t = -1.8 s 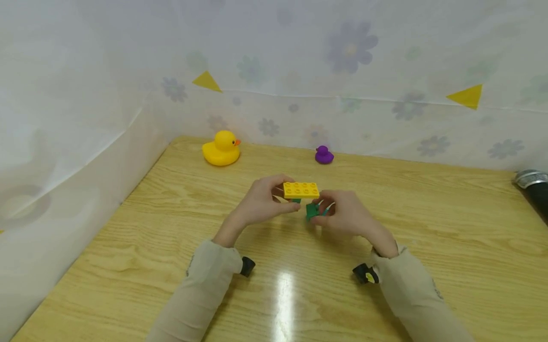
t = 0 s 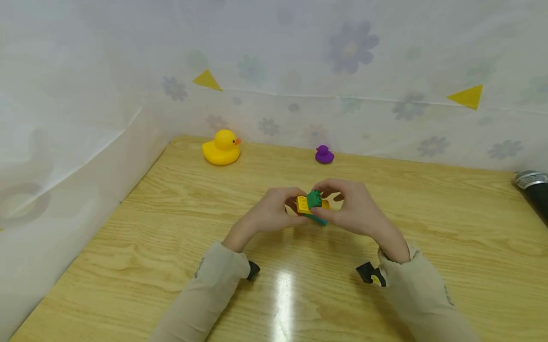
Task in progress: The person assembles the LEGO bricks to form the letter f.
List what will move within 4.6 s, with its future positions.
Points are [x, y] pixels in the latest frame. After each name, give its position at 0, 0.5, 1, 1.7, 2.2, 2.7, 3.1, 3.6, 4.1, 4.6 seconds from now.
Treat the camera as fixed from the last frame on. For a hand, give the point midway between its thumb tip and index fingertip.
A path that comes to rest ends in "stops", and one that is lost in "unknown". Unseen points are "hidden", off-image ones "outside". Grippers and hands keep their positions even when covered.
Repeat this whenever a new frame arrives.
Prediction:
yellow flat LEGO plate: [309, 205] [308, 208] [309, 211] [310, 198] [308, 198] [306, 192] [305, 191] [305, 192] stops
green square LEGO brick: [314, 199] [315, 202] [317, 208] [316, 192] [312, 190] [305, 183] [303, 183] [304, 184] stops
left hand: [312, 212] [313, 218] [311, 221] [315, 204] [312, 201] [306, 193] [304, 192] [305, 193] stops
right hand: [315, 204] [315, 207] [315, 214] [317, 194] [317, 190] [324, 182] [322, 189] [320, 206] [317, 215] [317, 218]

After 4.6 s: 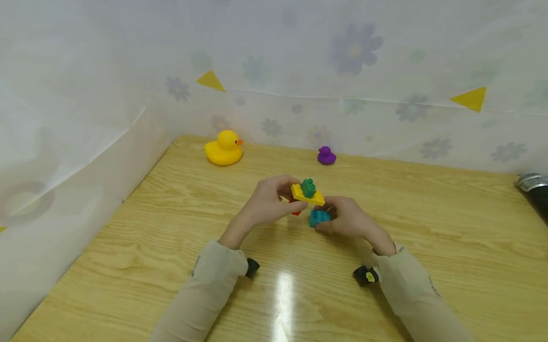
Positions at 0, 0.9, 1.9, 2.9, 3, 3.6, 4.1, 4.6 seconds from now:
teal curved LEGO brick: [319, 219] [328, 192] [319, 192] [320, 195] [320, 195] [321, 188] [316, 171] [315, 168]
left hand: [308, 197] [306, 197] [309, 202] [311, 206] [311, 206] [313, 204] [306, 187] [307, 185]
right hand: [318, 219] [330, 188] [323, 187] [321, 192] [322, 192] [321, 188] [328, 176] [322, 185]

